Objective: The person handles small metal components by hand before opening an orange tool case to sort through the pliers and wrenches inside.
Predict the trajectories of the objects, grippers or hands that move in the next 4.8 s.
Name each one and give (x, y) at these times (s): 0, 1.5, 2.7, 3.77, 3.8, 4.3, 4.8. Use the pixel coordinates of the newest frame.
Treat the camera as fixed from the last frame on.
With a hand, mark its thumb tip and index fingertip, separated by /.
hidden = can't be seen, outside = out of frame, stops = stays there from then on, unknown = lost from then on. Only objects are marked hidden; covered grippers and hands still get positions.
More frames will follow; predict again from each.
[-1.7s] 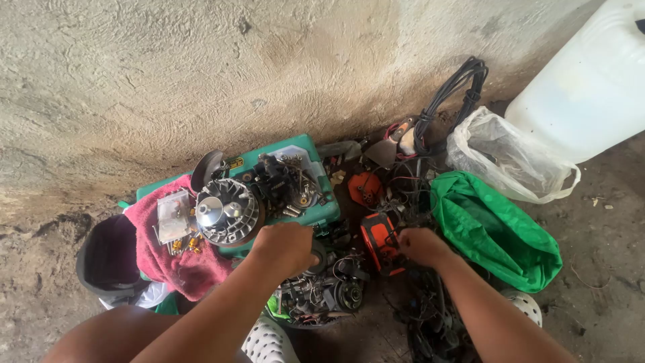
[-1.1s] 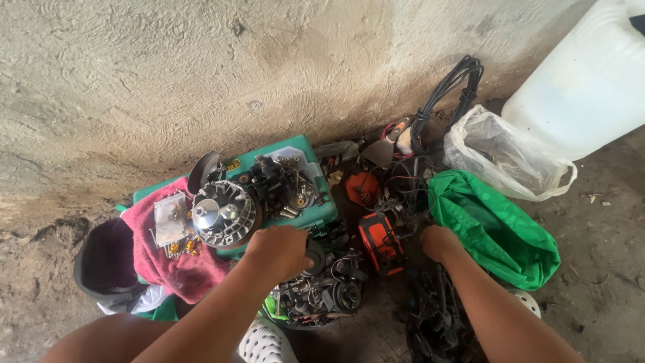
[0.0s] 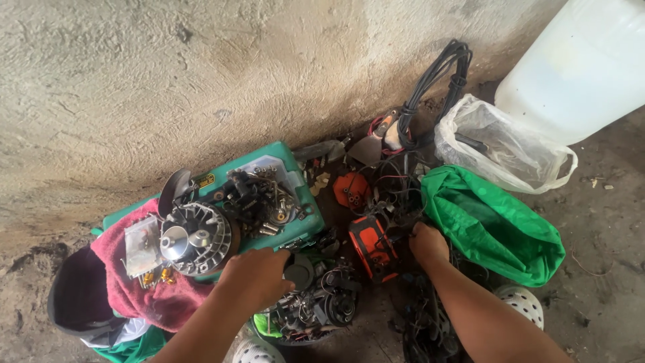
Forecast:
small clear bulb with metal base: hidden hidden (441, 297) (489, 321) (490, 322) (482, 310) (489, 321)
small clear bulb with metal base: hidden hidden (479, 320) (513, 356) (515, 358) outside (517, 359)
left hand: (292, 288)/(283, 264) (311, 278)/(298, 252) (420, 317)/(415, 311) (464, 343)/(444, 338) (462, 342)/(444, 339) (449, 330)/(433, 327) (462, 343)/(440, 334)
right hand: (412, 239)/(414, 233) (400, 236)/(403, 243) (504, 362)/(483, 313) outside/(543, 353) outside/(543, 354) outside outside/(537, 352)

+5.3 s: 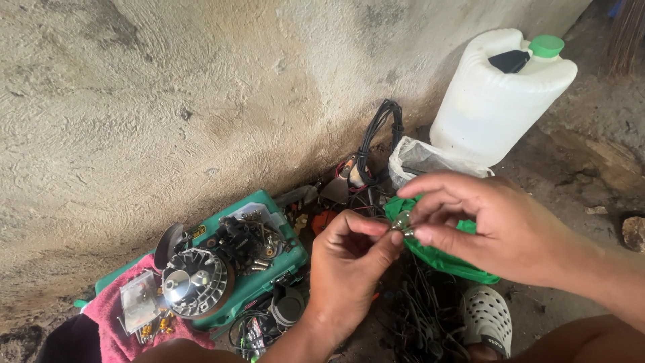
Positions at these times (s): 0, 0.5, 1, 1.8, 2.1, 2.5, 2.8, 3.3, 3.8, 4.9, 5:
small clear bulb with metal base: (400, 221) (403, 231) (405, 231) (398, 222) (397, 224) (391, 220) (394, 225) (393, 223) (400, 222) (395, 235) (389, 236)
small clear bulb with metal base: (409, 232) (413, 229) (411, 231) (403, 230) (403, 231) (398, 227) (400, 232) (397, 230) (403, 225) (399, 236) (394, 237)
left hand: (397, 238)/(384, 235) (403, 245)/(391, 234) (402, 244)/(398, 227) (390, 235)/(390, 227) (391, 235)/(389, 229) (385, 231)/(383, 226) (387, 234)/(385, 228) (386, 235)/(382, 229) (380, 231)/(379, 226) (392, 249)/(385, 248) (386, 249)/(379, 247)
right hand: (424, 237)/(405, 199) (423, 238)/(409, 226) (420, 241)/(414, 232) (415, 246)/(401, 214) (408, 249)/(407, 237) (415, 224)/(413, 233) (401, 246)/(404, 239) (409, 247)/(393, 213) (403, 235)/(396, 212) (400, 253)/(382, 233) (397, 253)/(379, 230)

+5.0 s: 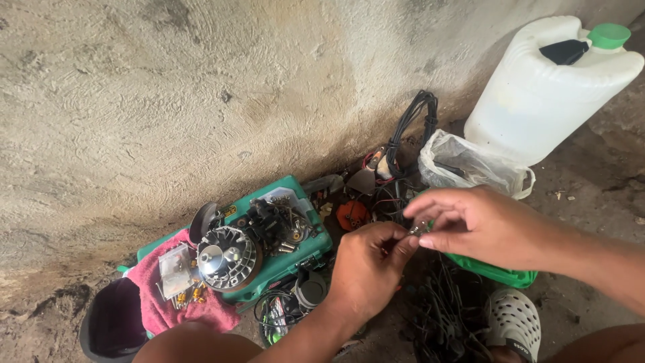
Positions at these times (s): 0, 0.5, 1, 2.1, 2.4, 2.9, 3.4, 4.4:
small clear bulb with metal base: (419, 228) (333, 193) (367, 246) (325, 185) (306, 194) (281, 190) hidden hidden
small clear bulb with metal base: (424, 229) (338, 197) (371, 250) (327, 188) (308, 196) (284, 192) hidden hidden
left hand: (415, 241)/(408, 238) (333, 207)/(330, 209) (364, 258)/(359, 256) (286, 224)/(277, 225) (299, 263)/(286, 254) (304, 266)/(294, 255) (304, 266)/(293, 257) (315, 267)/(304, 257)
right hand: (426, 246)/(409, 221) (428, 202)/(419, 191) (398, 238)/(385, 215) (328, 186)/(326, 181) (311, 195)/(309, 191) (285, 194)/(283, 189) (286, 188)/(276, 186) (386, 263)/(389, 261)

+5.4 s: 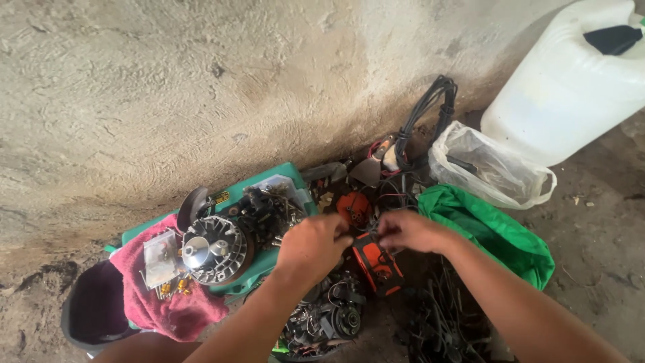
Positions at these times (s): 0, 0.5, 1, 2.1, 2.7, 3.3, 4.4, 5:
small round black part: (376, 233) (374, 211) (362, 214) (359, 198) (356, 210) (368, 187) (373, 171) (369, 186)
left hand: (350, 241)/(340, 230) (375, 222)/(363, 203) (334, 196)/(370, 214) (354, 202)/(370, 206) (339, 192)/(360, 210) (363, 198)/(352, 192) (342, 181)/(332, 183) (340, 190)/(341, 185)
right hand: (384, 247)/(384, 240) (379, 217)/(381, 206) (374, 218)/(368, 206) (366, 199)/(365, 195) (361, 208)/(358, 198) (382, 175)/(374, 177) (382, 161)/(376, 169) (378, 174)/(373, 184)

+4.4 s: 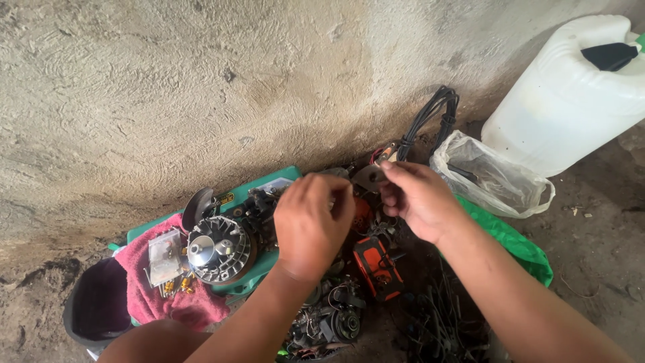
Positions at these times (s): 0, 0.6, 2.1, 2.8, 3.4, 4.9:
small round black part: (378, 177) (374, 193) (388, 176) hidden hidden hidden
left hand: (348, 187)/(339, 188) (346, 196)/(346, 190) (344, 216)/(357, 203) (340, 226)/(353, 222) (338, 226)/(349, 220) (333, 207)/(344, 197)
right hand: (386, 168)/(381, 176) (383, 181)/(378, 190) (397, 178)/(389, 165) (404, 282)/(398, 280) (433, 207)/(428, 200) (368, 200)/(362, 192)

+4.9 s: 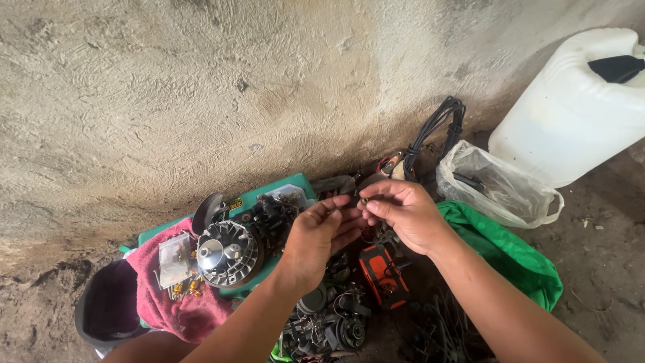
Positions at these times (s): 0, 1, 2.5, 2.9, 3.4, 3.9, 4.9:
left hand: (338, 211)/(348, 201) (332, 204)/(337, 205) (351, 215)/(344, 205) (352, 209)/(352, 206) (349, 208)/(353, 214) (304, 195)/(304, 197) (276, 207)/(273, 205)
right hand: (372, 204)/(366, 197) (382, 194)/(382, 193) (363, 216)/(357, 208) (373, 205)/(366, 202) (363, 209)/(360, 205) (350, 222)/(350, 218) (329, 221)/(326, 218)

